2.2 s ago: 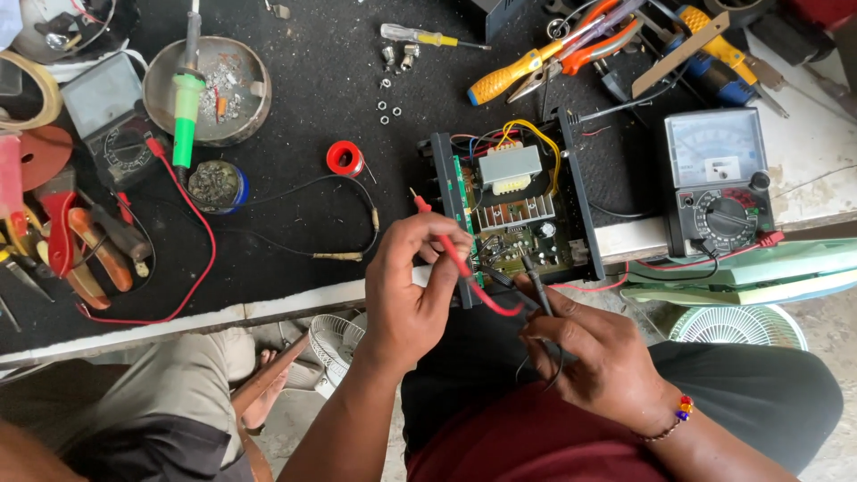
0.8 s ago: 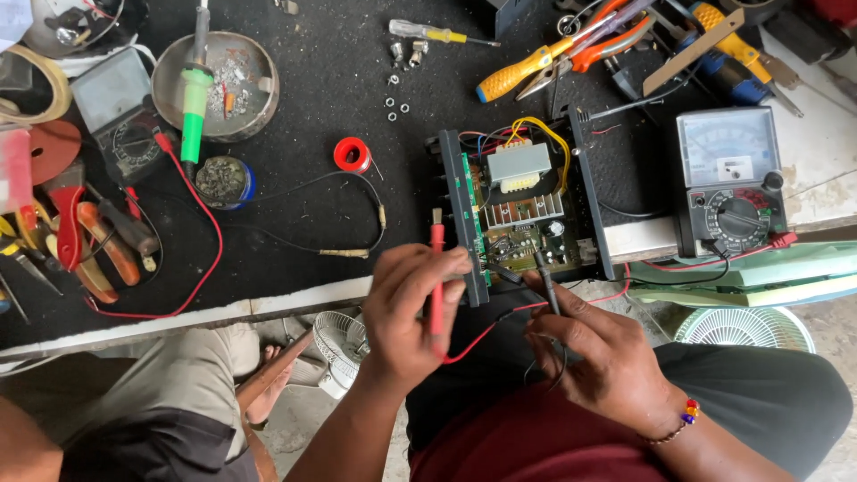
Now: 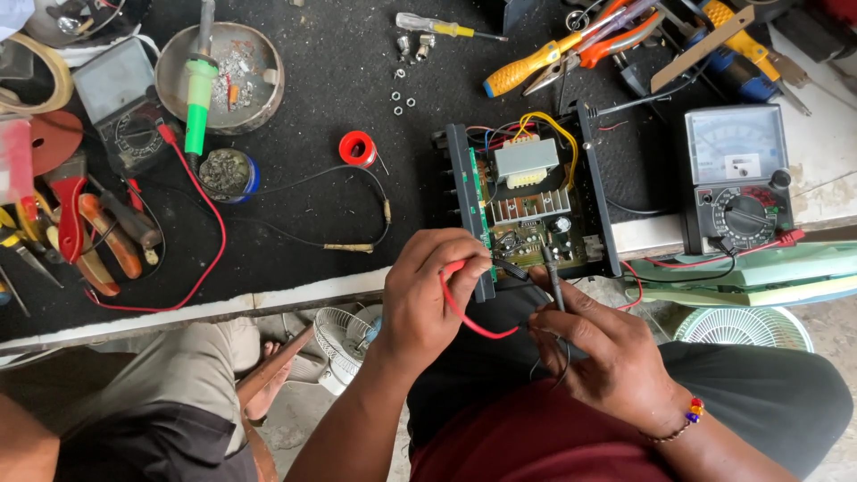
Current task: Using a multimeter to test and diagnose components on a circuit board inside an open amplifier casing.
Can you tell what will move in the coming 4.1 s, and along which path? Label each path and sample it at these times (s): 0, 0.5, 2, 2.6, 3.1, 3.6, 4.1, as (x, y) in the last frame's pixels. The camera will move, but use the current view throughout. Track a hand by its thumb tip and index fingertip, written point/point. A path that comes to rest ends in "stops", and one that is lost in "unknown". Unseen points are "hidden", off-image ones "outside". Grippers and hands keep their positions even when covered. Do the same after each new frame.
red multimeter probe: (455, 266) (476, 245) stops
black multimeter probe: (553, 278) (554, 280) (552, 276) (552, 261) (572, 261) (593, 266) (557, 276)
left hand: (478, 259)/(483, 254) (500, 247)/(489, 245) stops
right hand: (540, 333)/(538, 323) (541, 334)/(540, 325) (547, 329)/(531, 304) (534, 331)/(536, 296) (546, 326)/(554, 306) (604, 319)/(578, 283) (576, 312)/(567, 282)

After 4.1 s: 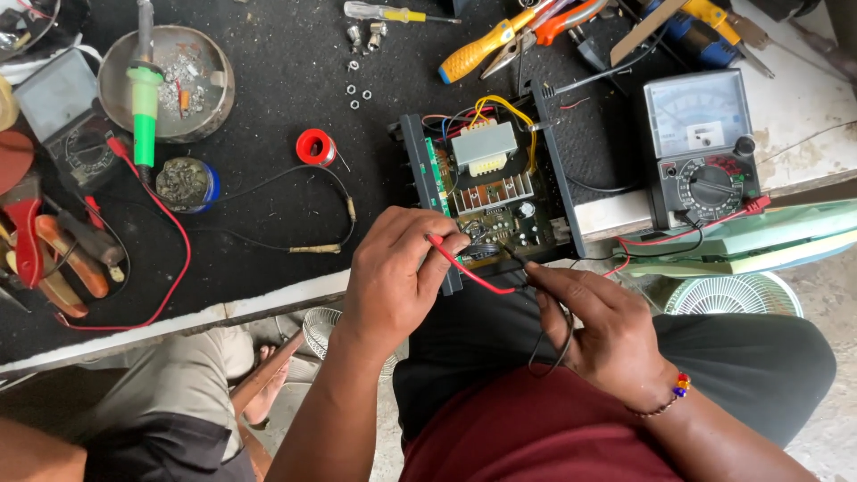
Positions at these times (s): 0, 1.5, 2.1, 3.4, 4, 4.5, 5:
red multimeter probe: (437, 241) (436, 241) (437, 240) (431, 242) (434, 241) (434, 234) (427, 224)
black multimeter probe: (522, 264) (517, 262) (514, 262) (517, 262) (522, 283) (515, 271) (507, 279)
right hand: (543, 298)/(532, 269) (533, 292)/(522, 262) (529, 297)/(517, 265) (530, 295)/(514, 271) (530, 312)/(517, 285) (522, 308)/(514, 283) (512, 314)/(500, 287)

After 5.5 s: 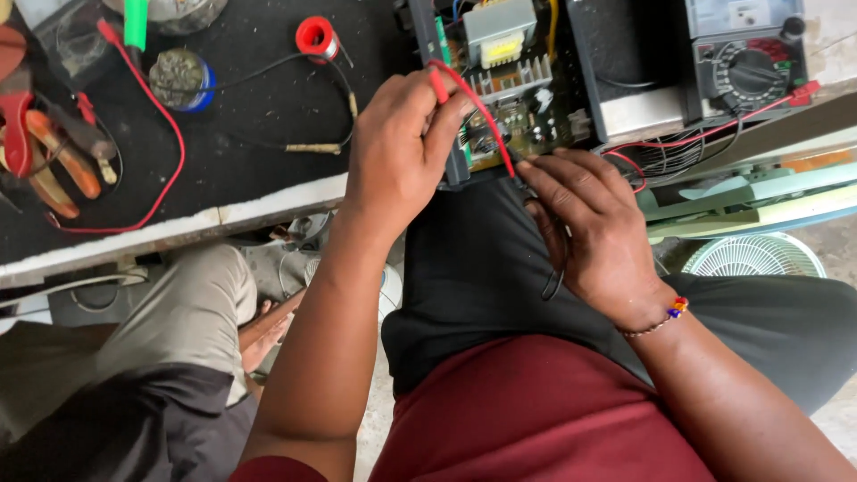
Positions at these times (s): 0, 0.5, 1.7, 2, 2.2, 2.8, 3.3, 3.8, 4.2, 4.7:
black multimeter probe: (521, 159) (523, 164) (521, 161) (523, 159) (537, 146) (532, 141) (528, 134) (527, 135) (529, 135) (549, 128)
right hand: (529, 201)/(519, 168) (530, 202)/(519, 168) (529, 197)/(519, 165) (530, 199)/(519, 168) (553, 191)/(543, 150) (534, 180)/(527, 143) (531, 170)/(523, 138) (529, 172)/(519, 138) (531, 171)/(519, 138) (553, 171)/(551, 135)

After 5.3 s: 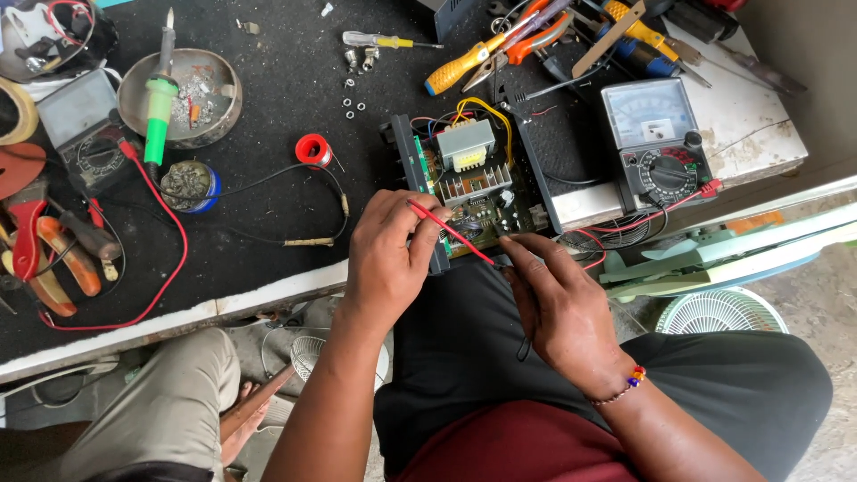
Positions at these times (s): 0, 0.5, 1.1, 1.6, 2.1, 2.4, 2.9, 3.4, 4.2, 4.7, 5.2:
red multimeter probe: (418, 210) (417, 210) (416, 212) (423, 260) (431, 234) (440, 236) (450, 237) (447, 231) (399, 212) (503, 278) (622, 269)
black multimeter probe: (502, 237) (501, 235) (500, 238) (583, 248) (515, 231) (511, 233) (510, 234) (512, 234) (587, 216) (592, 269) (613, 260)
left hand: (449, 209)/(440, 209) (449, 211)/(440, 210) (449, 213)/(440, 213) (434, 256)/(448, 242) (446, 238)/(451, 208) (451, 240)/(463, 216) (454, 246)/(473, 224) (458, 239)/(469, 216) (436, 232)/(404, 178) (499, 297)/(529, 271) (500, 273)/(511, 246)
right hand: (509, 267)/(500, 241) (508, 264)/(497, 240) (507, 266)/(496, 241) (549, 293)/(557, 274) (490, 292)/(499, 267) (491, 304)/(494, 284) (488, 306)/(487, 276) (488, 307)/(488, 279) (537, 252)/(562, 239) (558, 349)/(572, 292) (573, 284)/(601, 280)

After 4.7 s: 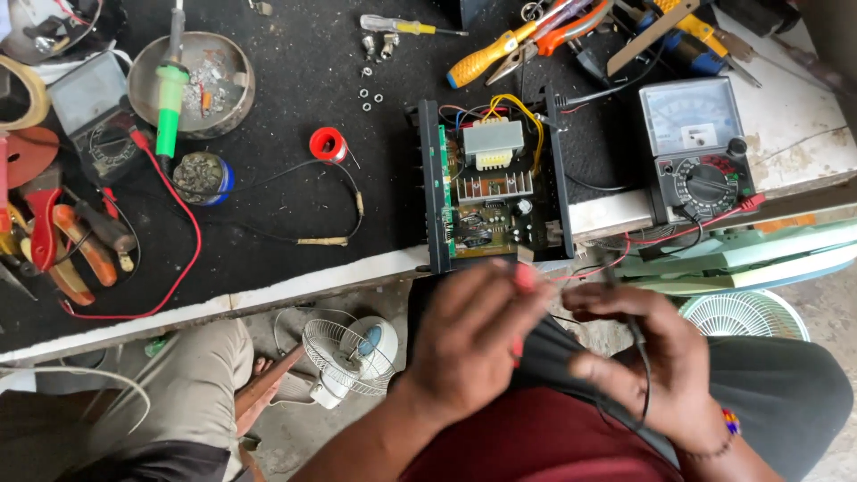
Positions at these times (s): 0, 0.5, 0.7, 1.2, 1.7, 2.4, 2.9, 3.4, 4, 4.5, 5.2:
red multimeter probe: (522, 297) (646, 284) (599, 254) (579, 242) stops
black multimeter probe: (616, 288) (637, 275) (621, 203) (608, 205) stops
left hand: (517, 317)/(549, 290) (518, 287)/(531, 260) (515, 235)/(512, 235) (514, 229)/(515, 235) (512, 221)/(515, 229) (520, 234)/(513, 243) (517, 232)/(509, 245) (523, 232)/(520, 243) (528, 231)/(523, 248) (529, 233)/(529, 247) (523, 239)/(535, 250)
right hand: (575, 368)/(593, 310) (593, 297)/(623, 294) (562, 262)/(602, 247) (552, 256)/(588, 240) stops

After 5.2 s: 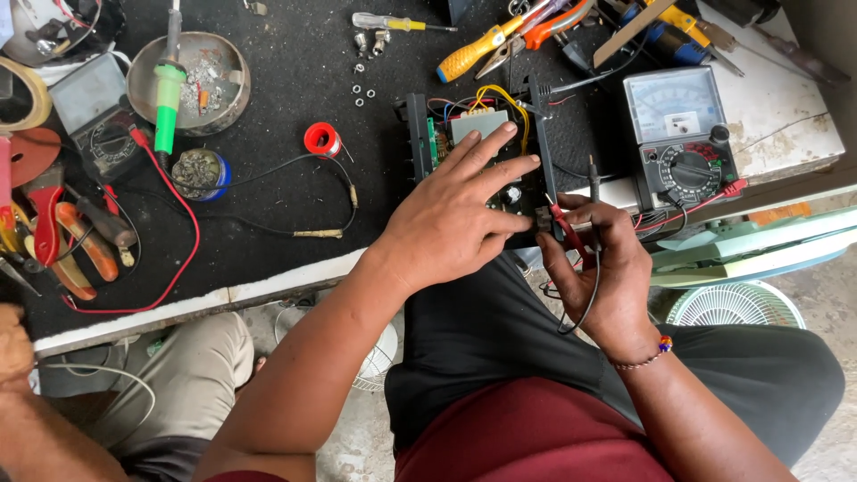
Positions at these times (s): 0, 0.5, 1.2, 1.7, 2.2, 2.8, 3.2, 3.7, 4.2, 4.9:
red multimeter probe: (566, 226) (567, 225) (512, 236) (469, 245) (498, 227) stops
black multimeter probe: (595, 187) (595, 186) (584, 280) (570, 273) (527, 253) (526, 248) stops
left hand: (513, 226)/(525, 237) (509, 228)/(524, 239) (536, 295)/(548, 273) (488, 241)/(490, 222) (497, 230)/(509, 223) (503, 225)/(506, 220) stops
right hand: (544, 241)/(575, 221) (543, 241)/(574, 222) (556, 326)/(569, 317) (575, 302)/(567, 265) (544, 290)/(533, 262) (542, 281)/(526, 258) (543, 279)/(523, 258) stops

